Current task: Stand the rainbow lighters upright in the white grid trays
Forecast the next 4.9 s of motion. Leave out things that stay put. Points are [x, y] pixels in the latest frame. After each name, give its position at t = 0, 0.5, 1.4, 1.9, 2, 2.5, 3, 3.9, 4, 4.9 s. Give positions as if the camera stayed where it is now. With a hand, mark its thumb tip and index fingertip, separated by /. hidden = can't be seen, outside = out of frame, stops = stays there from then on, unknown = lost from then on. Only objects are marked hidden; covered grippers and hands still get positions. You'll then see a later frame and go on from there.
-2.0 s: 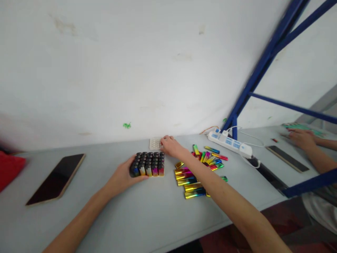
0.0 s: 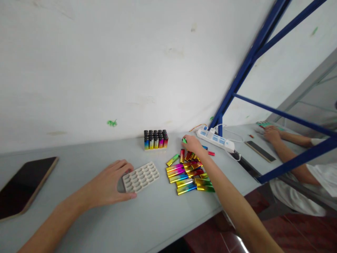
white grid tray: [141, 178] [151, 172] [151, 172] [150, 169] [151, 169] [151, 172] [151, 169] stops
green-gold lighter: [185, 141] [157, 147] [157, 155] [150, 161] [149, 157] [145, 159] [139, 158] stops
red-gold lighter: [182, 155] [182, 155] [182, 155] [182, 155] [182, 155] [182, 155] [182, 152] [183, 148] [181, 147] [163, 154]
left hand: [133, 193]/[132, 178] [143, 185]/[146, 167] [143, 185]/[142, 168] [142, 181]/[142, 161] [143, 180]/[142, 160] [145, 181]/[143, 163] [142, 181]/[138, 168] [145, 182]/[139, 169] stops
right hand: [183, 143]/[183, 140] [154, 147]/[153, 150] [150, 154]/[157, 162] [146, 157]/[155, 165] [148, 157]/[150, 161] [141, 163]/[143, 162] [174, 144]/[176, 143] [181, 149]/[184, 146] [182, 148]/[182, 145] [157, 152]/[162, 161]

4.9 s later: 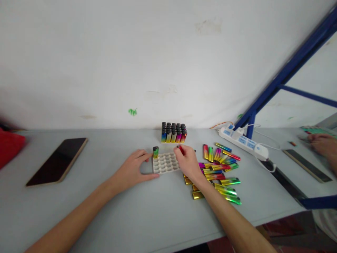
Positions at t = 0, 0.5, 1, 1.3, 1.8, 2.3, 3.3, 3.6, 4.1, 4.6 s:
red-gold lighter: [181, 149] [170, 150] [160, 157] [157, 156] stops
green-gold lighter: [211, 154] [211, 154] [211, 154] [211, 154] [210, 151] [209, 148] [178, 151] [180, 149] [175, 151] [162, 157]
right hand: [174, 146]/[178, 156] [166, 150]/[169, 157] [158, 159]/[159, 159] [154, 159]/[160, 157] [197, 138]/[197, 139] [205, 149]/[211, 142] [177, 142]/[180, 156] [178, 138]/[180, 154] [174, 141]/[168, 151] [161, 156]/[162, 156]

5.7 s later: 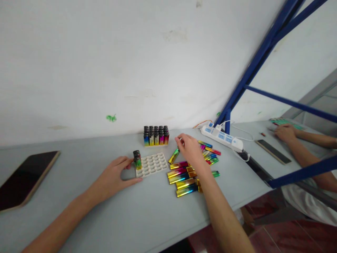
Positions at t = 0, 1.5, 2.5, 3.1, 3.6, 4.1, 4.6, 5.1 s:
red-gold lighter: [182, 143] [166, 145] [143, 164] [138, 170] [136, 168] stops
magenta-gold lighter: [179, 165] [179, 165] [179, 165] [179, 165] [179, 165] [166, 157] [153, 154] [155, 154]
right hand: [176, 139]/[177, 141] [160, 142]/[166, 154] [140, 168]/[145, 169] [141, 167]/[149, 166] [183, 166]/[182, 164] [175, 154]/[175, 149] [153, 148]/[154, 145] unknown

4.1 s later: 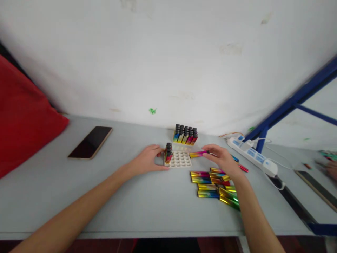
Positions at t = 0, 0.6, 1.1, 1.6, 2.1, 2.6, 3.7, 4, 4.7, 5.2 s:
magenta-gold lighter: [199, 154] [190, 148] [190, 149] [191, 150] [179, 155] [172, 159] [169, 161] stops
blue-gold lighter: [235, 159] [235, 159] [235, 159] [235, 159] [235, 159] [235, 159] [229, 153] [215, 139] [189, 148] [190, 149]
right hand: [202, 154]/[202, 150] [186, 144]/[185, 141] unknown

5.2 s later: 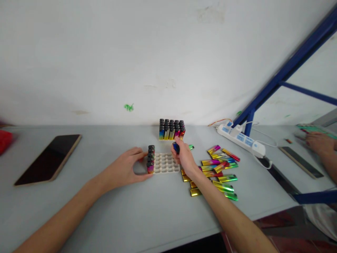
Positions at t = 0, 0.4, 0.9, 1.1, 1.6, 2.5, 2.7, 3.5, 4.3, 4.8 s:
blue-gold lighter: [176, 148] [175, 146] [162, 148] [159, 149] stops
green-gold lighter: [191, 148] [191, 148] [191, 148] [191, 148] [188, 146] [182, 142] [177, 142] [176, 144] [160, 154] [157, 151]
right hand: [174, 134]/[175, 153] [176, 135]/[170, 151] [163, 145]/[162, 145] [159, 150]/[158, 147] [169, 147]/[168, 149] [184, 134]/[182, 135] [173, 138]/[171, 143] [173, 140]/[167, 144] [155, 154]/[162, 159] [206, 142]/[204, 142]

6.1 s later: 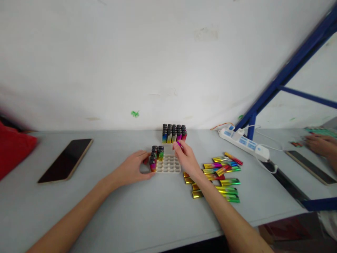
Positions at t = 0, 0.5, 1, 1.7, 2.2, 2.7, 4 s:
magenta-gold lighter: [190, 148] [178, 149] [175, 156] [168, 155] [161, 156] stops
silver-gold lighter: [201, 185] [201, 185] [201, 185] [201, 185] [201, 185] [201, 185] [193, 179]

